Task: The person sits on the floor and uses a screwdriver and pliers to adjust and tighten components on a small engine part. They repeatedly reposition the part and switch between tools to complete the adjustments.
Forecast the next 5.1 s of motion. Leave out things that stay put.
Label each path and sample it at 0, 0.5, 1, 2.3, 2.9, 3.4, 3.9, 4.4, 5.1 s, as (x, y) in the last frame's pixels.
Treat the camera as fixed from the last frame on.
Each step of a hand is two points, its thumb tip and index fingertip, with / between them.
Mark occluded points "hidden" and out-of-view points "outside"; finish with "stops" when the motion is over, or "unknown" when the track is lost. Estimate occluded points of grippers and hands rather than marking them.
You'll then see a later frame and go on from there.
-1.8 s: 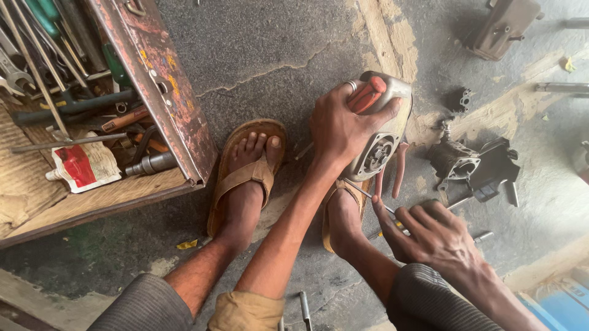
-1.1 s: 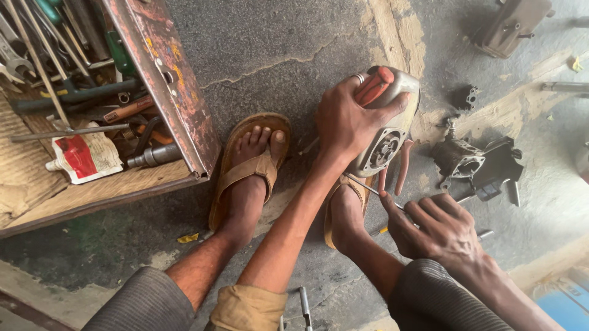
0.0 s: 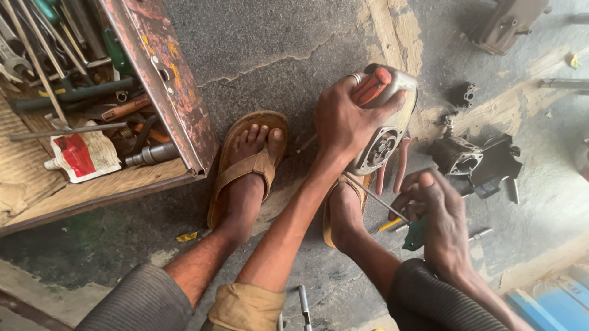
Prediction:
small metal engine block: (387, 121) (386, 119) (385, 118) (383, 125) (394, 123) (389, 125) (390, 78) (367, 57) (361, 79)
red-handled screwdriver: (371, 87) (369, 88) (370, 85) (365, 96) (356, 101) (314, 23) (297, 15) stops
green T-handle driver: (405, 221) (412, 213) (414, 214) (441, 209) (399, 204) stops
left hand: (404, 98)/(374, 84) (404, 94)/(374, 80) (402, 93)/(375, 78) (398, 97)/(361, 80) (375, 104)/(366, 100) (350, 50)/(325, 12) (350, 103)/(344, 85) (358, 114)/(322, 90) (368, 115)/(313, 77)
right hand: (429, 175)/(407, 187) (438, 234)/(405, 226) (430, 199)/(407, 211) (432, 216)/(434, 195) (390, 165)/(438, 124) (387, 140)/(435, 99) (396, 140)/(439, 44) (396, 87)/(424, 21) (431, 153)/(440, 130)

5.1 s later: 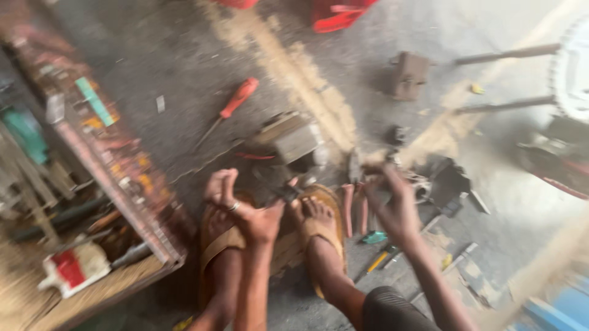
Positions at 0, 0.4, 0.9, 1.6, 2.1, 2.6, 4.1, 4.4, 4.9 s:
small metal engine block: (290, 147) (290, 147) (313, 144) (295, 150) (295, 150) (295, 150) (288, 145) (279, 145) (275, 150)
engine cylinder with spark plug: (416, 186) (416, 186) (446, 196) (426, 253) (396, 280) (322, 245) (300, 188) (289, 189) (283, 192)
left hand: (292, 181)/(233, 174) (283, 160)/(272, 133) (315, 160)/(304, 122) (303, 164)/(312, 123) (358, 318)/(425, 259) (324, 265)/(329, 215) (269, 189)/(273, 168) (277, 188)/(274, 164) (281, 230)/(276, 159)
right hand: (363, 189)/(363, 169) (412, 218)/(420, 207) (429, 210)/(467, 189) (480, 255)/(444, 235) (413, 243)/(365, 248) (334, 270)/(326, 225) (302, 218)/(302, 171) (292, 219)/(282, 183) (286, 221)/(282, 175)

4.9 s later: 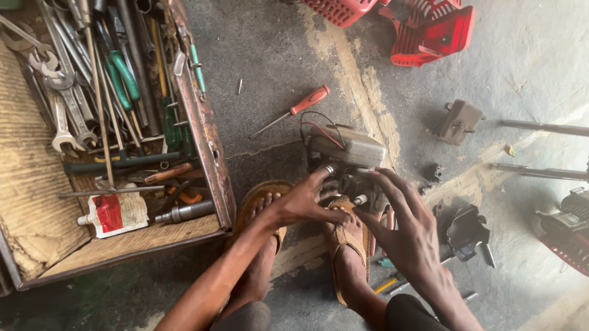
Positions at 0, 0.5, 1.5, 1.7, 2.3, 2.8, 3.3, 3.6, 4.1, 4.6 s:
engine cylinder with spark plug: (361, 188) (356, 188) (340, 183) (341, 183) (325, 183) (355, 191) (358, 190) (355, 189) (359, 192) (359, 195)
pink-handled pliers: (381, 230) (381, 230) (381, 230) (381, 230) (381, 230) (381, 230) (377, 207) (382, 207) (406, 244) (382, 236)
left hand: (348, 222)/(346, 161) (368, 212)/(352, 164) (342, 176)/(336, 147) (346, 173)/(339, 143) (344, 193)/(337, 154) (361, 217)/(344, 166) (361, 213)/(349, 169) (358, 215)/(342, 169) (356, 222)/(339, 171) (356, 224)/(337, 179)
right hand: (356, 214)/(375, 172) (383, 207)/(385, 178) (351, 203)/(357, 193) (355, 196)/(355, 189) (370, 194)/(341, 181) (372, 201)/(371, 174) (365, 224)/(380, 211) (376, 222)/(381, 220) (391, 247)/(394, 235) (385, 253)/(383, 237)

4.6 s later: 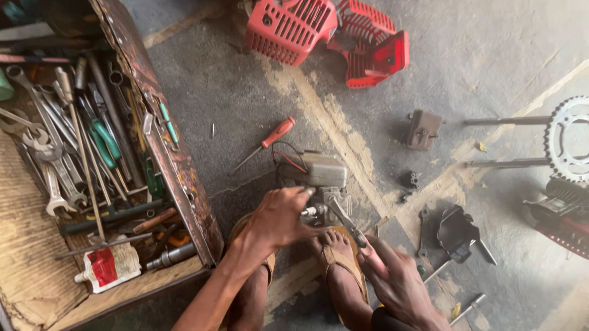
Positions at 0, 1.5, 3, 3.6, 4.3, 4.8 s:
pink-handled pliers: (361, 241) (363, 210) (364, 201) (365, 215) (361, 220) (369, 257)
left hand: (332, 234)/(311, 196) (312, 212)/(312, 185) (330, 212)/(313, 169) (321, 226)/(314, 169) (322, 209)/(314, 166) (324, 215)/(314, 167)
right hand: (366, 256)/(363, 241) (325, 232)/(353, 198) (337, 232)/(357, 189) (332, 237)/(355, 198) (332, 235)/(355, 200) (357, 261)/(361, 237)

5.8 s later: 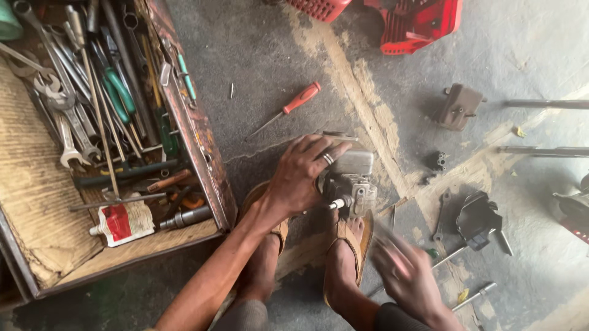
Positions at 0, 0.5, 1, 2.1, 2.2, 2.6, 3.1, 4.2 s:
pink-handled pliers: (391, 250) (380, 227) (384, 220) (409, 214) (448, 236) (438, 245) (385, 222) (393, 174)
left hand: (347, 192)/(346, 141) (343, 177)/(344, 136) (344, 179)/(345, 134) (344, 185)/(343, 134) (342, 185)/(343, 136) (335, 189)/(341, 136) (324, 174)/(342, 134) (332, 184)/(354, 143)
right hand: (379, 253)/(377, 250) (376, 245)/(377, 241) (383, 239)/(387, 238) (400, 230)/(406, 224) (413, 229)/(414, 230) (400, 235)/(400, 233) (378, 237)/(384, 226) (385, 196)/(404, 178)

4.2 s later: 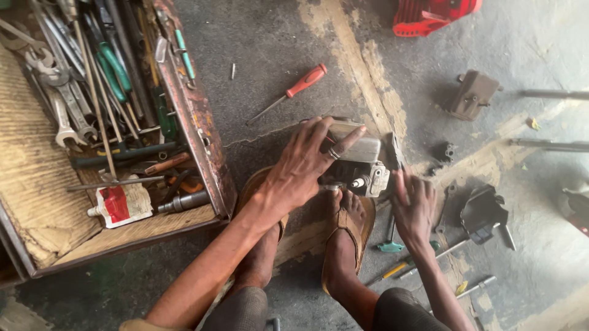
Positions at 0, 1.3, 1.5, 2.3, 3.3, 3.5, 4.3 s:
pink-handled pliers: (399, 167) (402, 164) (402, 164) (394, 164) (402, 220) (427, 247) (405, 242)
left hand: (337, 176)/(362, 133) (347, 166)/(378, 166) (351, 166)/(387, 164) (350, 175)/(389, 168) (356, 171)/(384, 165) (354, 173)/(382, 167) (350, 171)/(372, 168)
right hand: (390, 189)/(411, 172) (360, 202)/(399, 178) (384, 200)/(413, 171) (387, 197)/(394, 170) (397, 246)/(396, 236) (403, 247)/(403, 232) (393, 247)/(396, 232)

